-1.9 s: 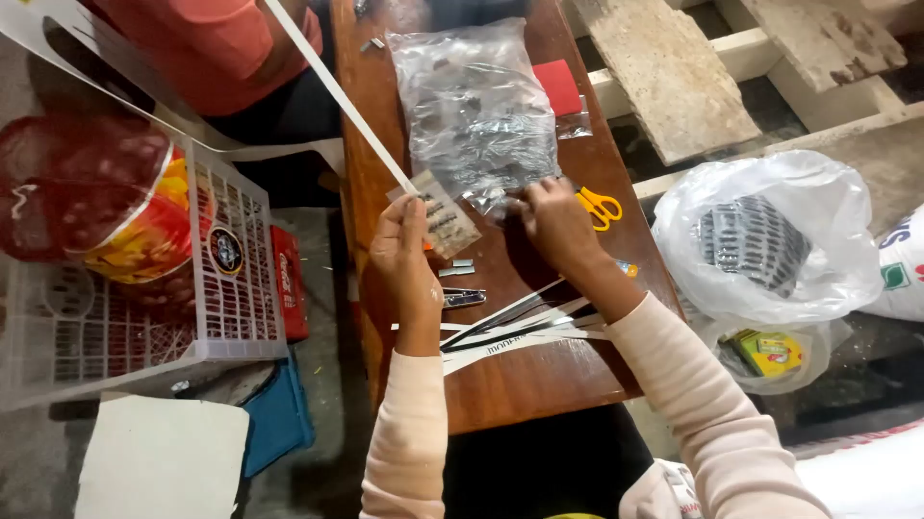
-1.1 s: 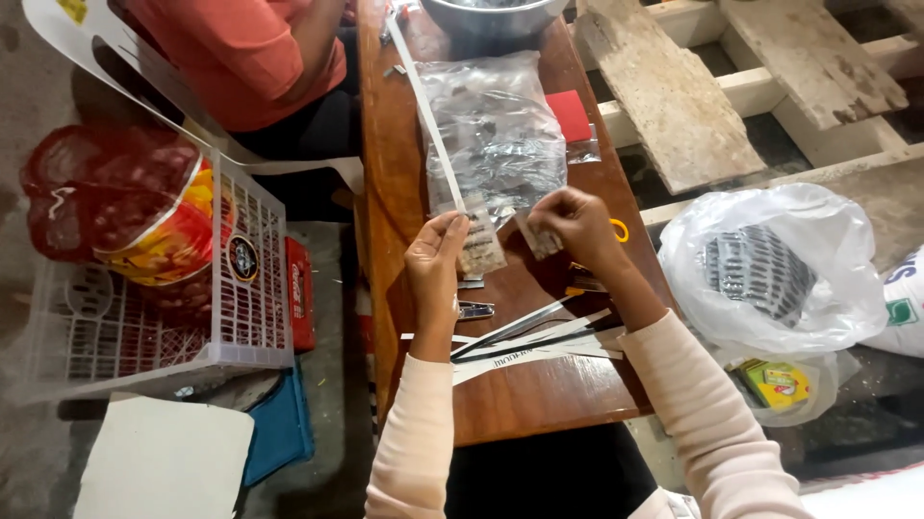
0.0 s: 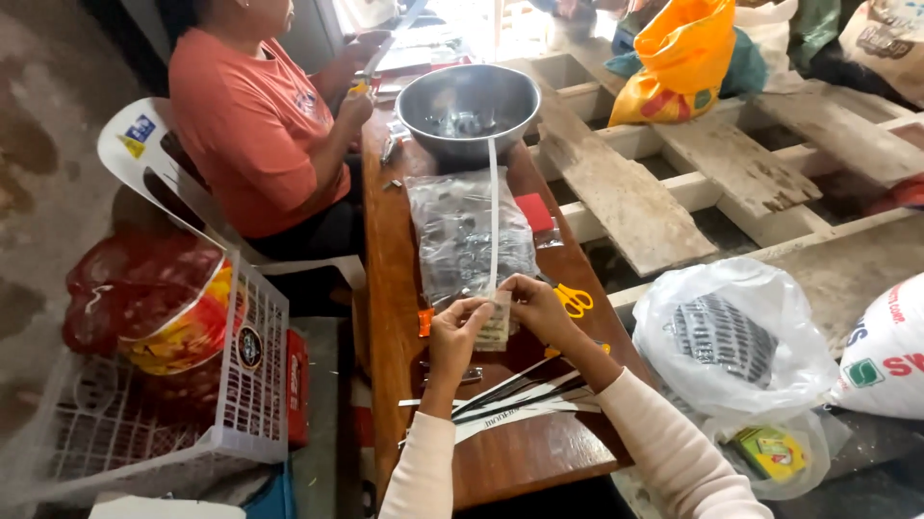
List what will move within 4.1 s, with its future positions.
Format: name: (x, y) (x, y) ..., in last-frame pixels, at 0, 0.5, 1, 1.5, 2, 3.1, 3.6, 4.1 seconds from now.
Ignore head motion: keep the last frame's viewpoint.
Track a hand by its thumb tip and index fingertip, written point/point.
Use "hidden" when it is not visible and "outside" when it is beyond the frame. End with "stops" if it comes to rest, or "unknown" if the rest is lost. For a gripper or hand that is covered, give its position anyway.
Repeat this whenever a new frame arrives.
white strip with attached sachets: (492, 314) (494, 319) (484, 314) (473, 312) (493, 318) (487, 317) (492, 323) (496, 324)
small clear sachet: (500, 300) (501, 303) (491, 301) (495, 295) (500, 305) (504, 291) (514, 314) (518, 315)
left hand: (492, 308)/(489, 303) (492, 308)/(491, 303) (480, 305)/(479, 299) (459, 302)/(458, 298) (487, 313)/(487, 311) stops
right hand: (494, 307)/(496, 294) (488, 320)/(486, 291) (498, 312)/(496, 314) (510, 288)/(496, 280) (510, 297)/(501, 299) (517, 294)/(514, 278) (550, 401)/(481, 437) unknown

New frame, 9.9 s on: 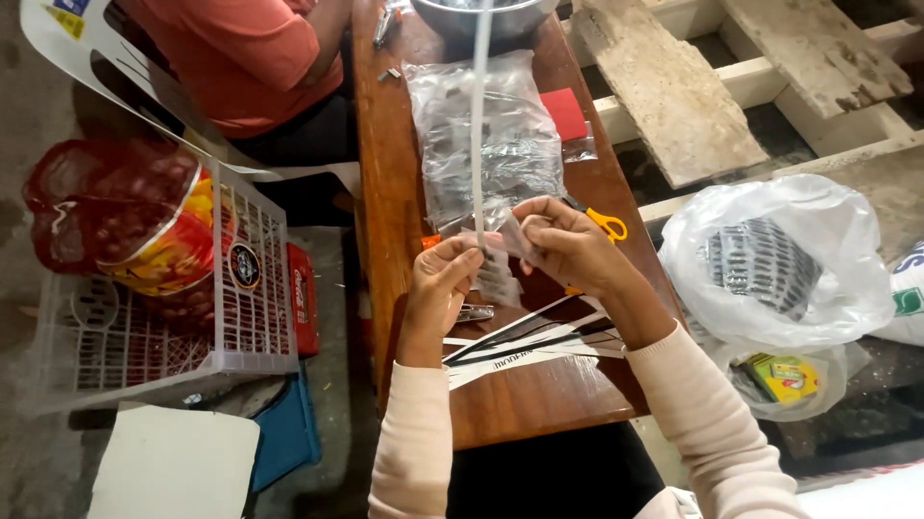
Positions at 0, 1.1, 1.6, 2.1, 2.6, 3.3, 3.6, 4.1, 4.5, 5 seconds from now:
white strip with attached sachets: (489, 262) (482, 270) (496, 272) (497, 265) (532, 265) (538, 270) (540, 270) (536, 275) (535, 275) (528, 268)
small clear sachet: (513, 232) (501, 243) (517, 238) (513, 239) (538, 235) (542, 242) (541, 239) (536, 245) stops
left hand: (490, 247)/(490, 241) (474, 244)/(479, 239) (491, 255)/(494, 249) (495, 246)/(496, 238) (532, 256)/(530, 246) (539, 265)/(534, 254) (540, 263)/(537, 254) (535, 257)/(539, 247) (537, 260)/(533, 249) (530, 256)/(528, 249)
right hand: (526, 233)/(512, 208) (523, 245)/(525, 241) (526, 244)/(522, 229) (548, 221)/(541, 218) (538, 231)/(543, 224) (543, 240)/(549, 235) (538, 237)/(547, 224) (538, 241)/(544, 226) (536, 245)/(541, 231) (536, 229)/(542, 210)

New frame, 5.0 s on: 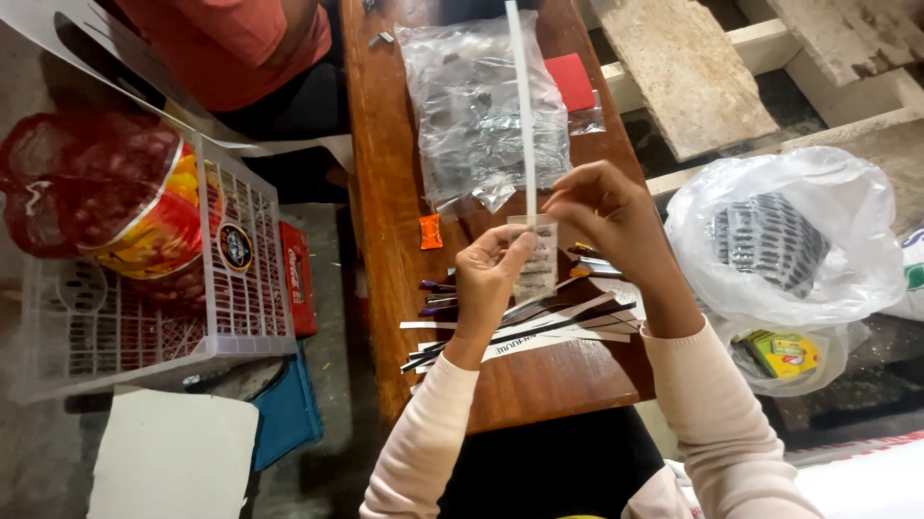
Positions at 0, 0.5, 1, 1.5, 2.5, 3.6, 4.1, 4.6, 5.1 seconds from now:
white strip with attached sachets: (533, 252) (531, 250) (491, 234) (483, 235) (482, 227) (512, 241) (537, 253) (528, 244) (534, 250)
yellow and black stapler: (596, 264) (596, 264) (596, 264) (596, 264) (596, 264) (596, 264) (596, 264) (608, 263) (613, 220)
left hand: (535, 239)/(532, 231) (533, 235)/(529, 226) (484, 213)/(482, 207) (472, 208)/(467, 203) (476, 210)/(470, 206) (510, 226)/(506, 219) (539, 239)/(533, 228) (526, 231)/(525, 222) (532, 238)/(530, 227)
right hand: (541, 210)/(549, 190) (547, 220)/(553, 192) (535, 251)/(533, 245) (520, 267)/(520, 237) (482, 276)/(502, 201) (531, 269)/(531, 228) (549, 225)/(548, 225) (592, 248)/(592, 227) (610, 240)/(605, 214)

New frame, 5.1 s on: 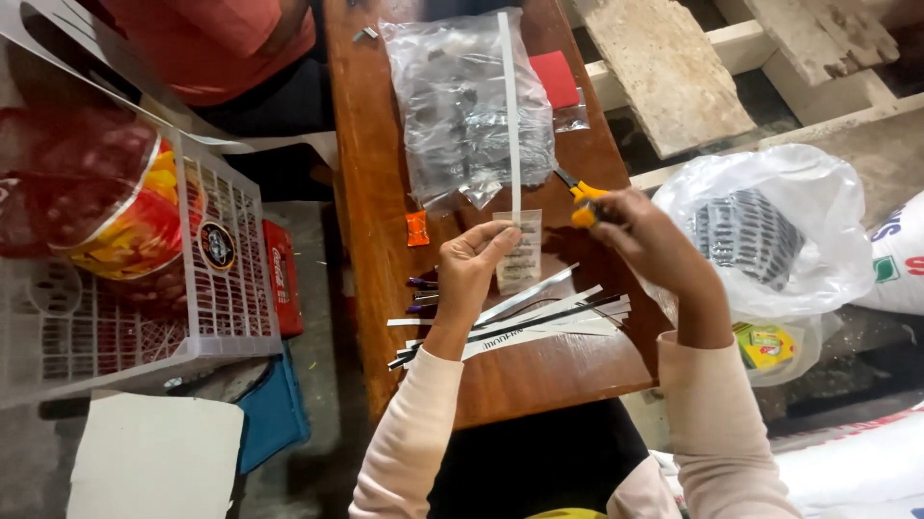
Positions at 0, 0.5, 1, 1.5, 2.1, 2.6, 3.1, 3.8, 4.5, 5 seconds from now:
white strip with attached sachets: (518, 244) (520, 246) (526, 242) (526, 242) (525, 245) (486, 224) (365, 212) (415, 213) (486, 235) (486, 234)
yellow and black stapler: (595, 213) (562, 204) (554, 224) (552, 223) (550, 224) (554, 224) (554, 252) stops
small clear sachet: hidden hidden hidden hidden hidden hidden (475, 197) (494, 244) (518, 220) (522, 204)
left hand: (517, 232)/(514, 221) (523, 230)/(520, 219) (531, 237)/(529, 223) (530, 237)/(530, 222) (527, 238)/(528, 225) (484, 220)/(484, 208) (344, 204)/(337, 195) (405, 203)/(400, 195) (491, 218)/(484, 208) (471, 214)/(471, 208)
right hand: (592, 233)/(588, 208) (545, 231)/(537, 189) (527, 260)/(528, 222) (525, 254)/(528, 226) (525, 252)/(526, 219) (536, 252)/(537, 216) (496, 222)/(495, 208) (518, 233)/(504, 219) (499, 244)/(515, 218) (549, 211)/(534, 195)

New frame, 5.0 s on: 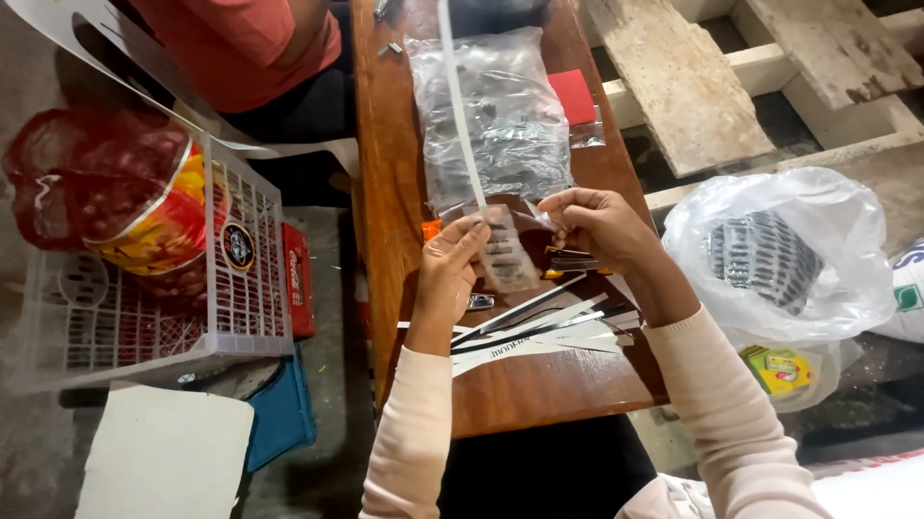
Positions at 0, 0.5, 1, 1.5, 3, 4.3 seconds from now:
white strip with attached sachets: (500, 244) (492, 239) (508, 247) (510, 248) (476, 234) (514, 254)
small clear sachet: (536, 216) (523, 226) (542, 215) (530, 225) (523, 272) (524, 233)
left hand: (485, 223)/(486, 218) (475, 221)/(480, 217) (492, 229)/(493, 222) (499, 227)/(500, 222) (459, 216)/(459, 210) (502, 233)/(505, 229)
right hand: (562, 224)/(547, 208) (545, 247)/(524, 221) (542, 213)/(537, 202) (538, 221)/(535, 210) (523, 292)/(530, 257) (530, 236)/(523, 218)

